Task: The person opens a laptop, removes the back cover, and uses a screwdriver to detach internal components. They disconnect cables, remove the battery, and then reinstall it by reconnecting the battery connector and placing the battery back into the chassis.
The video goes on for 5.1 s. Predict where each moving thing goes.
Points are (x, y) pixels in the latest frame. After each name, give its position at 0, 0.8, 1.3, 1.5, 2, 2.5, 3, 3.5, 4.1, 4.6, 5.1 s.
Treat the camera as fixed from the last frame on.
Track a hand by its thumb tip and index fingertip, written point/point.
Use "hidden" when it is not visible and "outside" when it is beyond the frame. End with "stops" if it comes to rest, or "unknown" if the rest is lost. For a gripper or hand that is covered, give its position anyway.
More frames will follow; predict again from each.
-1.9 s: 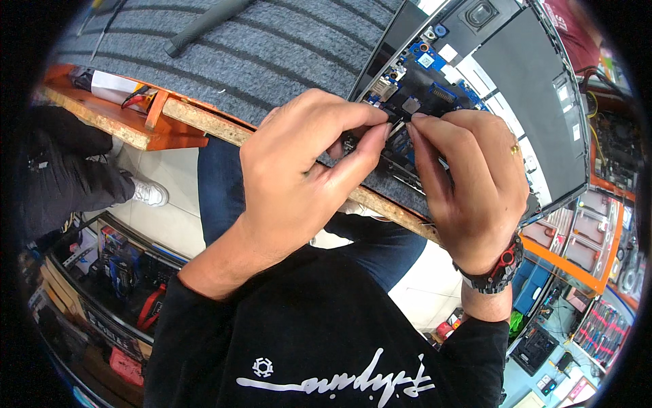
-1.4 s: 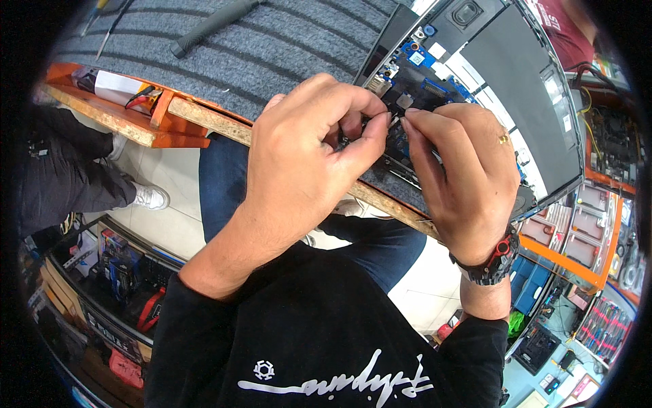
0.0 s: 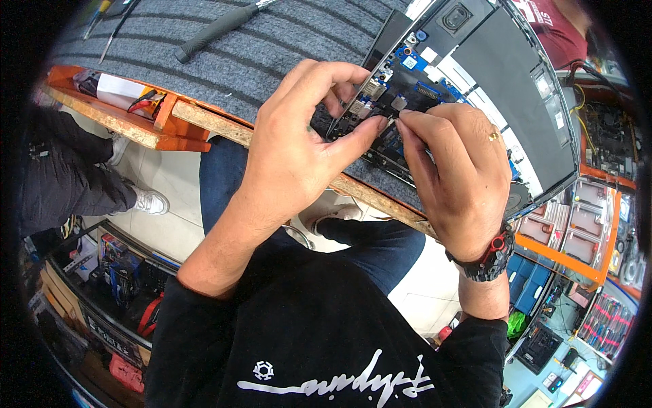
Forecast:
open laptop with exposed motherboard: (455, 90) (457, 91) (465, 115) (455, 109) (454, 108) (453, 109) (453, 108) (452, 109) (452, 110) (457, 109) (467, 117)
left hand: (371, 131)/(366, 76) (374, 136)/(364, 76) (371, 128)/(363, 83) (373, 125)/(363, 83) (370, 118)/(361, 89) (370, 117)/(359, 91) (369, 119)/(360, 88) (369, 120)/(359, 89) (368, 118)/(354, 87) (372, 125)/(365, 92) (377, 127)/(350, 75)
right hand: (412, 140)/(414, 124) (450, 142)/(457, 123) (553, 226)/(553, 214) (525, 223)/(523, 207) (505, 222)/(511, 205) (502, 225)/(511, 207) (499, 226)/(511, 206) (498, 226)/(510, 206) (498, 227)/(510, 208) (496, 228)/(509, 206) (515, 221)/(516, 201)

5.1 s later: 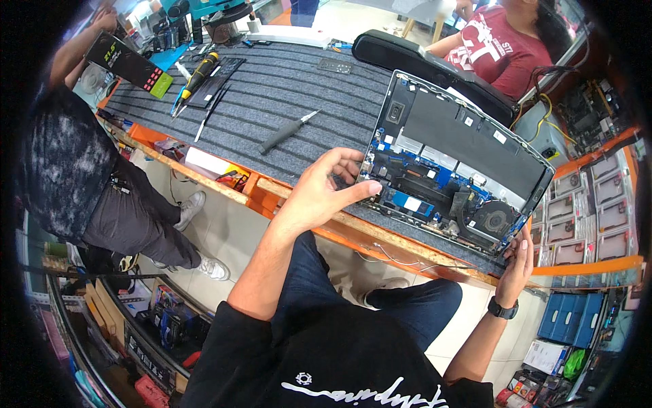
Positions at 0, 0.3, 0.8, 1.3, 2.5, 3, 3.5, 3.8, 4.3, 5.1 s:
left hand: (374, 188)/(358, 161) (308, 176)/(316, 169) (336, 274)/(344, 270) (354, 294)/(348, 293) (338, 297)/(333, 295) (357, 289)/(351, 282) (293, 291)/(282, 286) (273, 326)/(266, 325) (334, 376)/(334, 380) (173, 366)/(168, 379)
right hand: (524, 240)/(523, 224) (532, 240)/(532, 222) (540, 313)/(546, 303) (511, 382)/(516, 377) (444, 320)/(428, 329) (422, 386)/(418, 387) (446, 347)/(444, 349) (452, 309)/(453, 307) (377, 278)/(385, 274) (419, 298)/(412, 297)

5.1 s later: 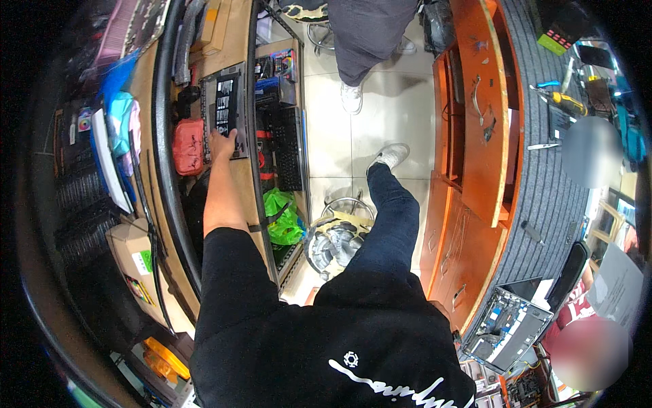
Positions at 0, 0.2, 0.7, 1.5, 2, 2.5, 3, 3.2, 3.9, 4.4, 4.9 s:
flat black laptop battery: (226, 104) (227, 105) (227, 99) (302, 148) (362, 149) (352, 169) (360, 176) (380, 173) (496, 370) (451, 387) (456, 381)
left hand: (237, 128)/(214, 128) (238, 132)/(214, 128) (231, 125)/(228, 135) (282, 161)/(305, 167) (336, 162)/(353, 172) (331, 184)/(340, 188) (343, 196)/(348, 195) (355, 201)/(360, 195) (454, 337)/(501, 324) (417, 286)/(419, 278) (354, 250)/(363, 247)
right hand: (427, 309)/(425, 303) (426, 311)/(425, 304) (468, 288)/(463, 274) (348, 337)/(337, 334) (352, 345)/(342, 339) (367, 347)/(356, 343) (401, 338)/(390, 336) (402, 335)/(391, 335) (469, 398)/(490, 371) (432, 394)/(436, 389) (436, 390)/(447, 387)

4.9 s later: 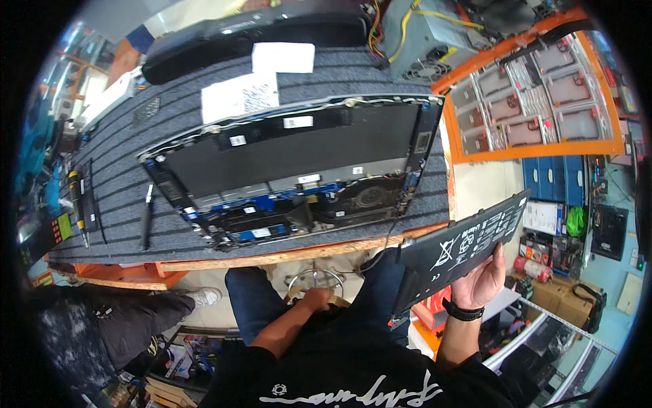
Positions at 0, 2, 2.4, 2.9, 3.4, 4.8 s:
open laptop with exposed motherboard: (301, 173) (301, 173) (290, 155) (299, 141) stops
flat black laptop battery: (461, 252) (276, 163) (265, 166) (264, 161) (282, 158) (296, 153)
left hand: (327, 309)/(328, 295) (162, 205)/(158, 181) (178, 180)/(174, 139) (199, 195)/(166, 140) (230, 197)/(211, 124) (224, 197)/(204, 127)
right hand: (501, 249)/(496, 227) (364, 190)/(335, 151) (359, 184)/(333, 143) (362, 176)/(337, 133) (359, 178)/(339, 139) (384, 179)/(415, 139)

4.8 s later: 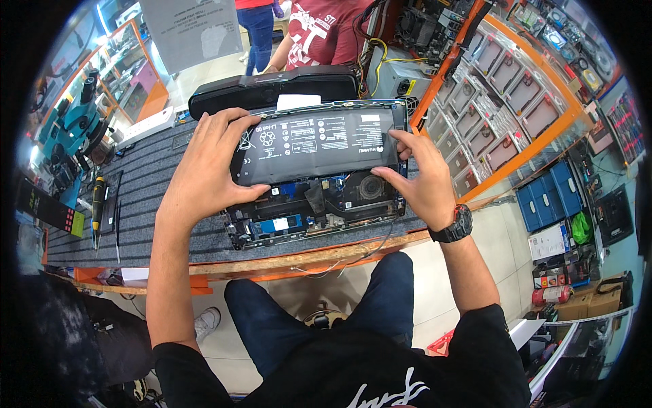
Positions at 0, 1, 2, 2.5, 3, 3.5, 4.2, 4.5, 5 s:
open laptop with exposed motherboard: (314, 173) (314, 173) (308, 168) (312, 163) (324, 163) (352, 140) (368, 138) (383, 126) (370, 128)
flat black laptop battery: (314, 146) (303, 145) (294, 143) (287, 141) (288, 141) (307, 132) (310, 132) (313, 130) (302, 130)
left hand: (255, 185)/(256, 117) (259, 179)/(258, 110) (245, 166)/(239, 148) (253, 161)/(253, 151) (263, 161)/(263, 150) (266, 153)/(273, 139) (270, 160)/(274, 145) (262, 157)/(262, 135) (260, 153)/(262, 131)
right hand: (379, 173)/(394, 134) (357, 162)/(324, 124) (360, 158)/(326, 126) (363, 159)/(329, 111) (176, 111)/(172, 105) (181, 118)/(183, 112) (194, 124)/(195, 119) (193, 134)/(195, 132) (203, 169)/(206, 168)

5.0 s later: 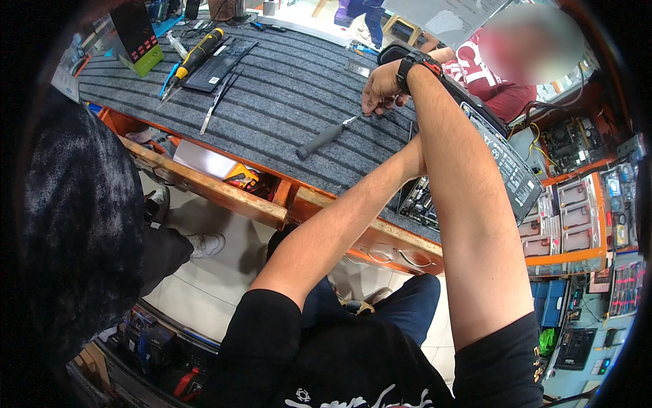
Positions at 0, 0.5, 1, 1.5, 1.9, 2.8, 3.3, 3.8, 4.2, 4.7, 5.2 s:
open laptop with exposed motherboard: (506, 184) (507, 185) (506, 183) (510, 184) (521, 190) (491, 193) (469, 186) (456, 178) (453, 176) (458, 180) (458, 180)
flat black laptop battery: (507, 166) (508, 167) (507, 166) (509, 167) (519, 173) (512, 174) (485, 164) (460, 145) (458, 142) (464, 148) (466, 151)
gray-handled screwdriver: (324, 138) (324, 138) (324, 138) (324, 138) (324, 138) (428, 134) (551, 259) (504, 252) (506, 234) (502, 222) (503, 225)
left hand: (464, 152)/(470, 136) (459, 137)/(465, 135) (456, 135)/(463, 132) (465, 149)/(470, 135) (469, 162)/(473, 139) (466, 158)/(464, 149) (448, 148)/(441, 132) (424, 129)/(416, 112) (420, 127)/(413, 110) (428, 131)/(419, 113) (430, 134)/(421, 114)
right hand: (369, 111)/(369, 113) (368, 112)/(368, 115) (365, 114)/(366, 115) (367, 118)/(368, 118) (376, 109)/(373, 106) (437, 156)/(438, 133) (548, 273)/(554, 275) (499, 256)/(506, 258) (501, 230)/(508, 228) (499, 218)/(501, 222) (501, 221)/(501, 221)

